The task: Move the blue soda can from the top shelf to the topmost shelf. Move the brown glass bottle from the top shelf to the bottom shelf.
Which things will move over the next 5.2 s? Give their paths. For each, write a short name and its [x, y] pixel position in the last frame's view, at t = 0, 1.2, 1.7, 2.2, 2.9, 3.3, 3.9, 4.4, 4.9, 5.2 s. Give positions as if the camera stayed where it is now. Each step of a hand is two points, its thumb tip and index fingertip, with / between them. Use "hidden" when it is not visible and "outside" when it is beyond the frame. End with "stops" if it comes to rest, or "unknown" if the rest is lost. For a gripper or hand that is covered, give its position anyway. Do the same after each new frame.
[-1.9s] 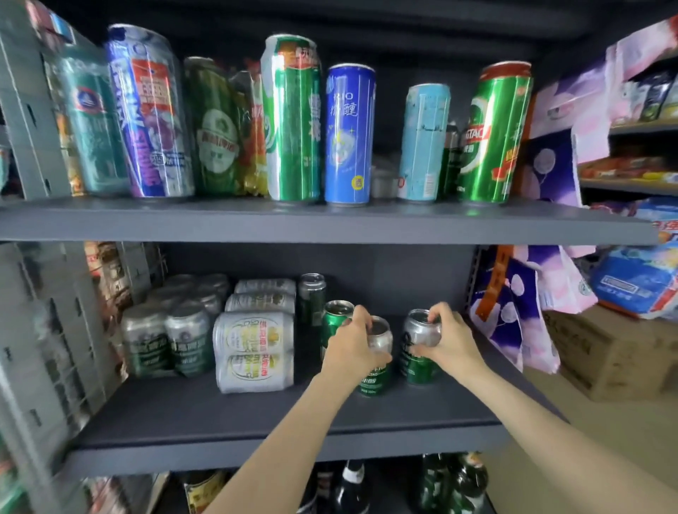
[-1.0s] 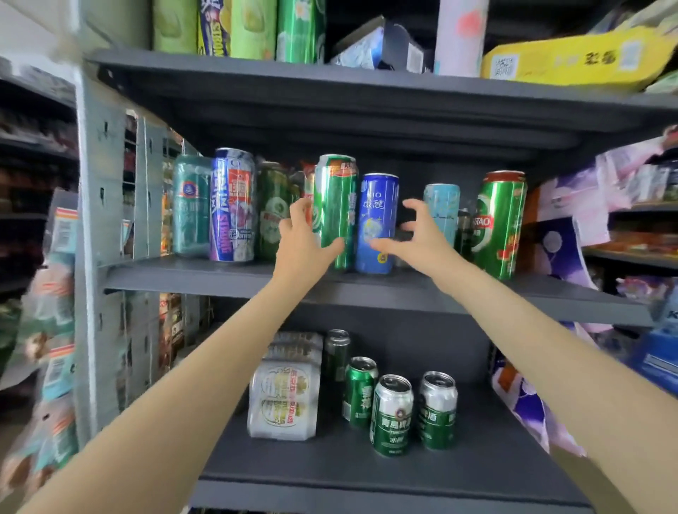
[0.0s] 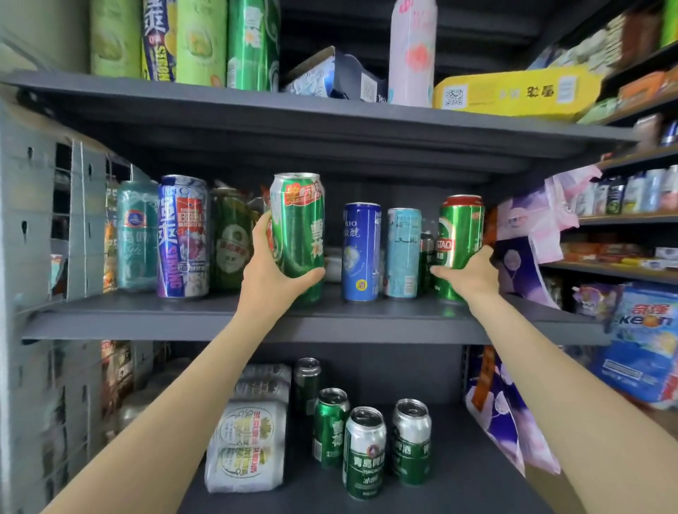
tall green and white beer can: [299, 235] [246, 238] [243, 232] stops
slim dark blue RIO can: [361, 252] [361, 252] [361, 252] [361, 252] [365, 243] [325, 223] outside outside outside outside
tall green Tsingtao can with red top: [460, 246] [310, 236] stops
slim light blue can: [403, 253] [403, 253] [403, 253] [402, 253] [419, 255] [414, 230] outside outside outside outside
left hand: [323, 270]/[272, 211] [271, 264]/[214, 215] [285, 258]/[264, 213] [373, 251]/[343, 196] [384, 261]/[333, 210] [347, 254]/[317, 186] outside outside outside outside
right hand: [431, 270]/[475, 254] [290, 264]/[335, 229] [352, 258]/[364, 237] [383, 259]/[416, 203] [394, 261]/[426, 242] [379, 251]/[410, 207] outside outside outside outside

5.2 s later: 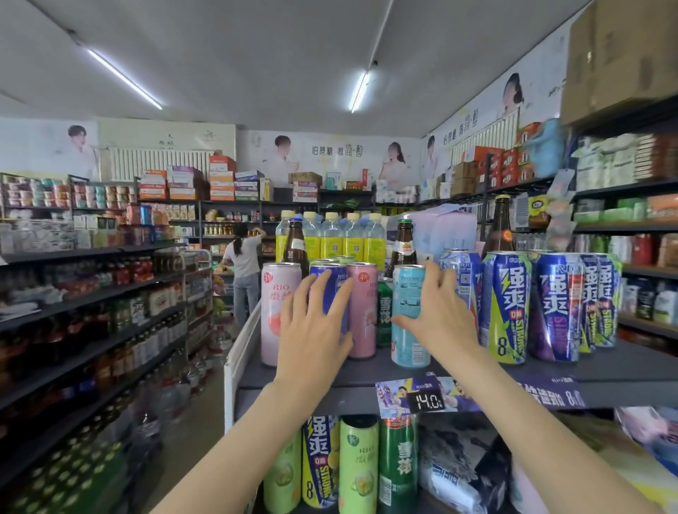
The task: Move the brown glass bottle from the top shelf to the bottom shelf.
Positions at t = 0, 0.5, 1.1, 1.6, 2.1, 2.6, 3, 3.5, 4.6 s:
slim light blue can: [410, 316] [434, 312] stops
brown bottle with green cap and white label: [403, 254] [403, 254] [403, 254] [408, 248] [447, 141] outside outside outside outside
left hand: [341, 348]/[339, 290] [369, 308]/[361, 259] [377, 238]/[370, 208] [385, 230]/[375, 205] [445, 205]/[423, 151] outside outside outside outside
right hand: [393, 314]/[422, 261] [415, 311]/[433, 254] [403, 233]/[410, 197] [394, 227]/[392, 207] [449, 69]/[464, 57] outside outside outside outside

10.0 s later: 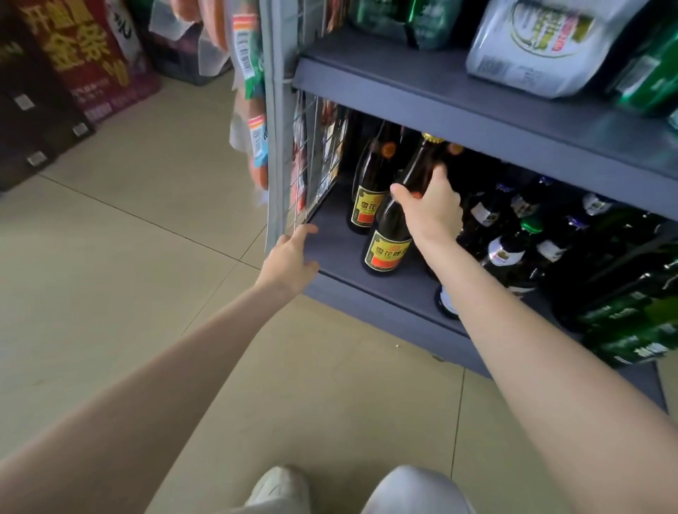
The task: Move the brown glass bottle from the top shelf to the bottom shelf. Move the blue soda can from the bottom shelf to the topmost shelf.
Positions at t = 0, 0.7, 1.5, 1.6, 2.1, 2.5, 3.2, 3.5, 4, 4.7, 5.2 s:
left hand: [307, 260]/[315, 228] [301, 264]/[307, 233] [339, 141]/[362, 104] [364, 125]/[390, 79] [552, 20]/outside [566, 63]/outside unknown
right hand: [397, 181]/[427, 172] [369, 248]/[406, 240] [443, 242]/[449, 203] [490, 206]/[501, 165] outside outside unknown

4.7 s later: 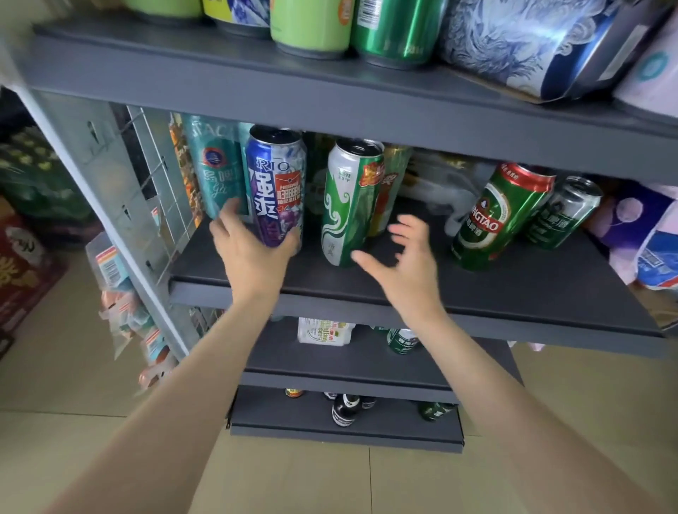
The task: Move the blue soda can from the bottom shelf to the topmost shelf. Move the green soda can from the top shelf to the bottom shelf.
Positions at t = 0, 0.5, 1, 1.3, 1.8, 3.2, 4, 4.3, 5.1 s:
tall green and white beer can: [351, 201] [440, 209] [474, 225] [474, 225] hidden hidden hidden hidden hidden
purple and blue RIO Strong can: [275, 188] [288, 225] [451, 158] hidden hidden outside outside outside hidden
left hand: [296, 231]/[241, 203] [315, 264]/[275, 222] [498, 307]/[519, 73] unknown
right hand: [352, 253]/[394, 217] [399, 235]/[444, 225] [650, 243]/[630, 203] unknown

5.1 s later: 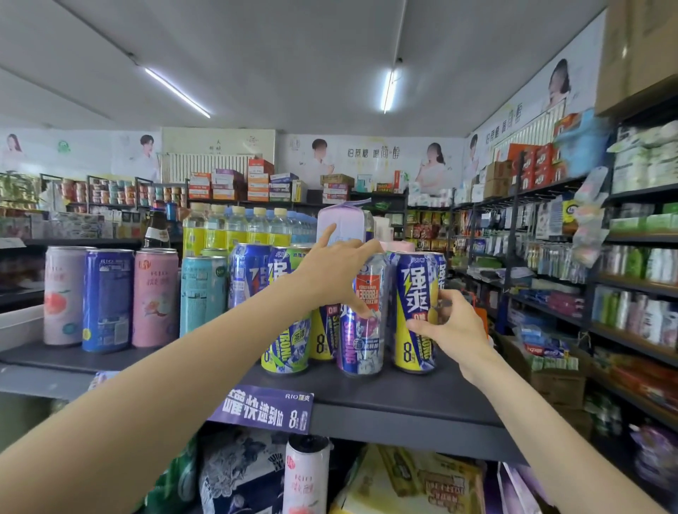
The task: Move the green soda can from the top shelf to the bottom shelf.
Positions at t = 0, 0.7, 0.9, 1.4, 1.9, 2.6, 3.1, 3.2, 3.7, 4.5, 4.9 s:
slim light blue can: [203, 294] [203, 294] [203, 294] [203, 294] [192, 316] [171, 307] [168, 308] [169, 307] [163, 306] [250, 292] [236, 297]
purple and blue RIO Strong can: [362, 313] [375, 296] [375, 296] [375, 296] hidden hidden hidden hidden hidden hidden hidden
yellow and blue RIO Strong can: [414, 312] [426, 312] [430, 295] [430, 295] [430, 295] [430, 295] [430, 295] [430, 295] [430, 295] hidden hidden
lime green and blue RIO Strong can: [287, 323] [287, 323] [287, 323] [271, 306] [342, 312] [333, 302] stops
red and blue RIO Strong can: [250, 278] [250, 278] [250, 278] [250, 278] [250, 278] [263, 285] [289, 293] [286, 291] [279, 291] stops
left hand: [375, 315]/[379, 248] [374, 252]/[368, 227] [274, 225]/[278, 217] [227, 280]/[235, 246] [235, 283]/[247, 226] [190, 288]/[199, 255] [187, 284]/[198, 250] [185, 283]/[197, 246] [111, 234]/[127, 241] [141, 222]/[156, 220] [134, 240]/[151, 233]
right hand: [405, 320]/[426, 293] [414, 314]/[454, 282] [353, 287]/[378, 252] [264, 296]/[308, 239] [332, 301]/[372, 251] [248, 273]/[268, 234] [297, 263]/[303, 246] [294, 261]/[298, 247] [155, 282]/[178, 256] [231, 267]/[245, 244] [190, 299]/[206, 265]

